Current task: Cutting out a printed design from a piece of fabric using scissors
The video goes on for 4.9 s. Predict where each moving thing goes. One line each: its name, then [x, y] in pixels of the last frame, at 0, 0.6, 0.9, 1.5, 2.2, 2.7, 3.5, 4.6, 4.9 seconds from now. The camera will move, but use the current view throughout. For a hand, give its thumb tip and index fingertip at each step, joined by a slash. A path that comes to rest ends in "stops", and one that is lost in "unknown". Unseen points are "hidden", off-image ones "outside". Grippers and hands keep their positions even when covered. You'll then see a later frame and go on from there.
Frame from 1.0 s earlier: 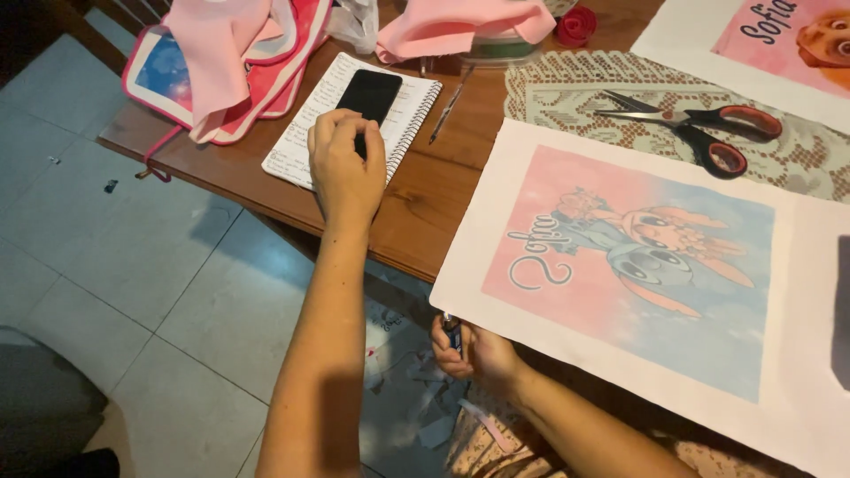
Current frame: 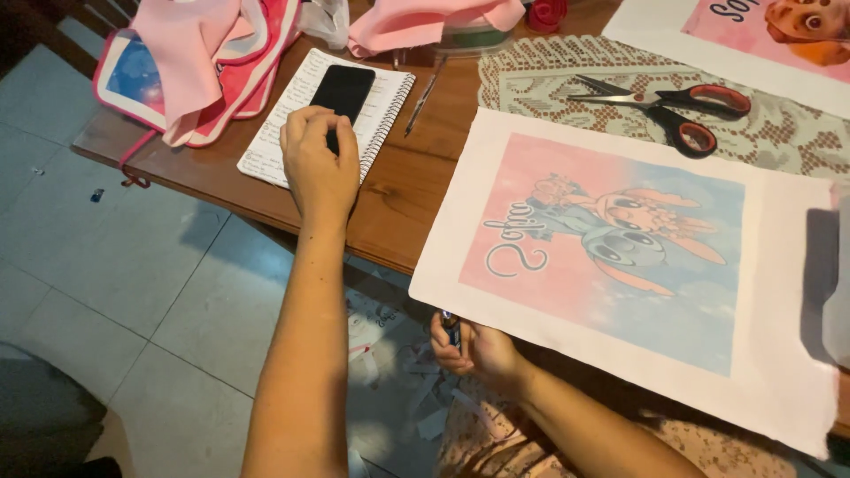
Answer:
small dark blue lighter: [452, 329] [460, 333] [465, 334] [472, 337] [482, 341] [490, 346] [504, 351] [516, 354] [522, 356]
right hand: [467, 291]/[439, 337] [474, 294]/[448, 341] [479, 298]/[452, 343] [487, 302]/[459, 347] [499, 303]/[469, 350] [506, 308]/[476, 354] [522, 313]/[489, 358] [535, 316]/[502, 362] [540, 320]/[505, 363]

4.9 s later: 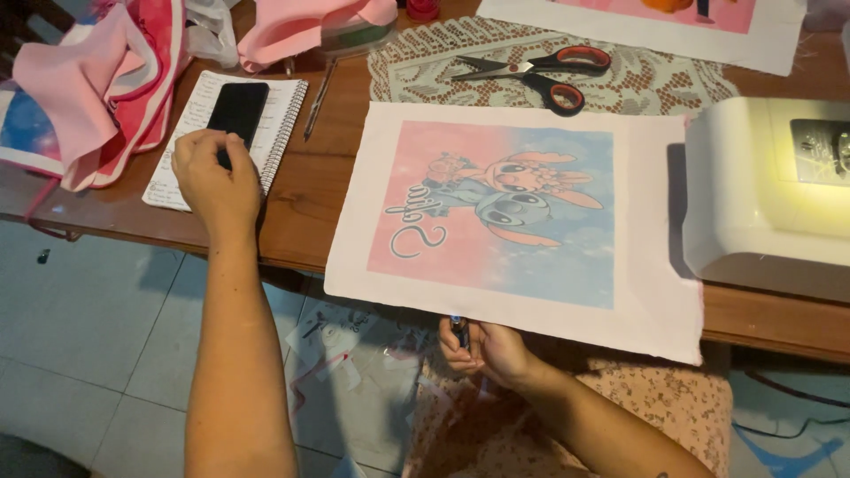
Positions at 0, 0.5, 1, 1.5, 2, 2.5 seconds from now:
small dark blue lighter: [461, 332] [468, 333] [478, 334] [490, 337] [498, 338] [507, 339]
right hand: [472, 294]/[447, 342] [480, 295]/[454, 343] [492, 297]/[465, 345] [489, 319]/[485, 354] [500, 318]/[493, 355] [509, 318]/[502, 356]

